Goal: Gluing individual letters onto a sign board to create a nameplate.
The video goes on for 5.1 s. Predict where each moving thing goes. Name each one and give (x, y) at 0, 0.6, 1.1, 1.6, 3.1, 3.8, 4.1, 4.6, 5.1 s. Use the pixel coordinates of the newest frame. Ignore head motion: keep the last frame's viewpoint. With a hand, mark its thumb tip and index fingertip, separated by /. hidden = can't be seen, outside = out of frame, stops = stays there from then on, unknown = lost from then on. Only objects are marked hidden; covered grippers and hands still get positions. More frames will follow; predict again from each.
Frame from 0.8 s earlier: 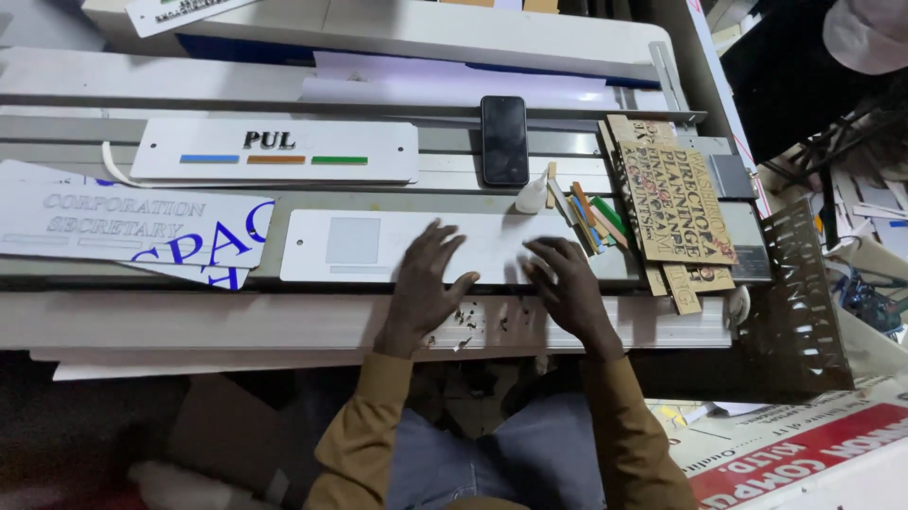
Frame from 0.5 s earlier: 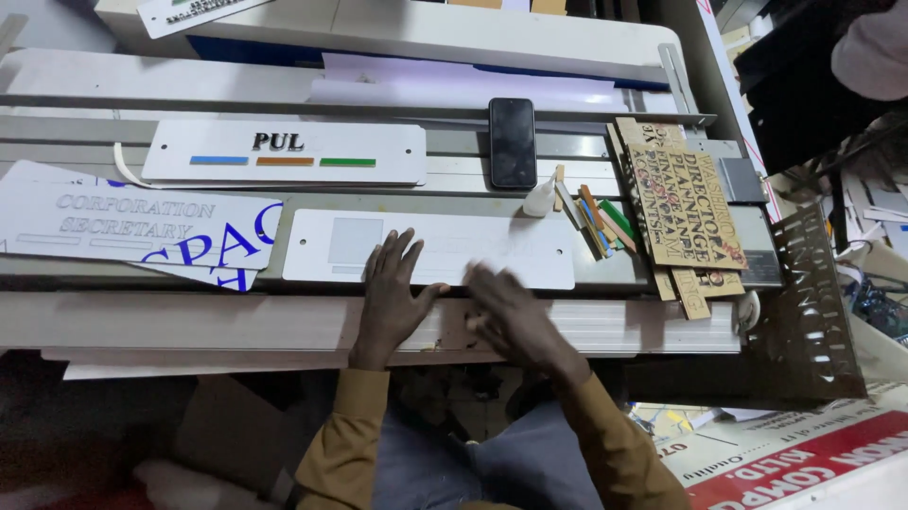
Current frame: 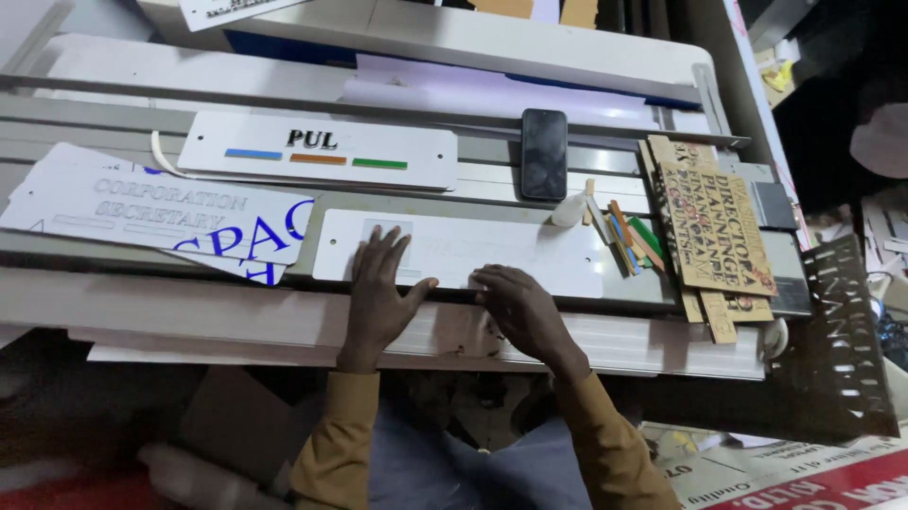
narrow grey strip of masking film: (402, 273) (402, 273) (402, 273) (402, 273) (402, 273) (379, 273) (369, 273) hidden hidden
left hand: (442, 283)/(408, 238) (417, 285)/(386, 227) (415, 280)/(384, 238) (415, 282)/(386, 242) (369, 279)/(348, 254) stops
right hand: (482, 301)/(469, 277) (416, 241)/(409, 229) (416, 229)/(412, 227) (413, 226)/(410, 222) (411, 289)/(403, 263) (390, 309)/(385, 257) (376, 280)/(369, 265) (372, 292)/(371, 269) (366, 289)/(369, 269)

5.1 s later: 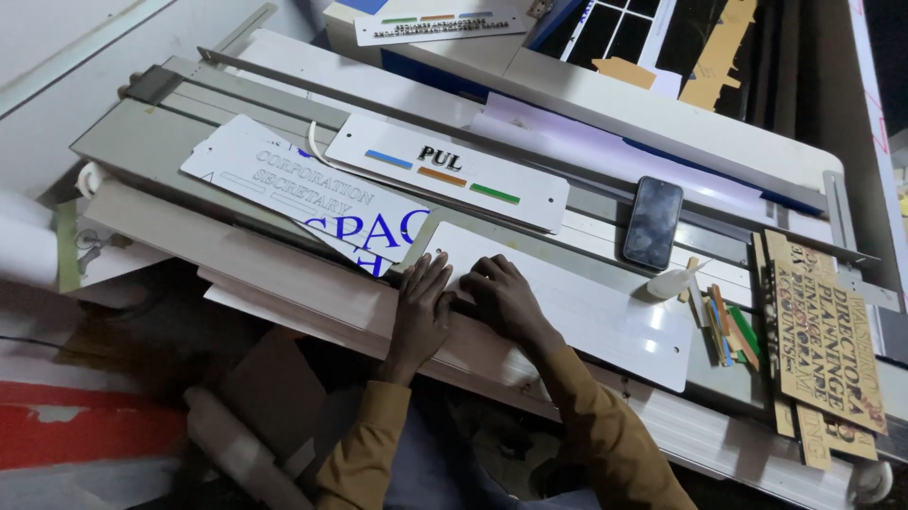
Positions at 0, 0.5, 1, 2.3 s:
left hand: (455, 293)/(454, 268) (455, 295)/(456, 268) (455, 295)/(456, 269) (534, 331)/(555, 326)
right hand: (455, 304)/(463, 287) (458, 303)/(467, 289) (454, 301)/(470, 284) (591, 354)/(587, 342)

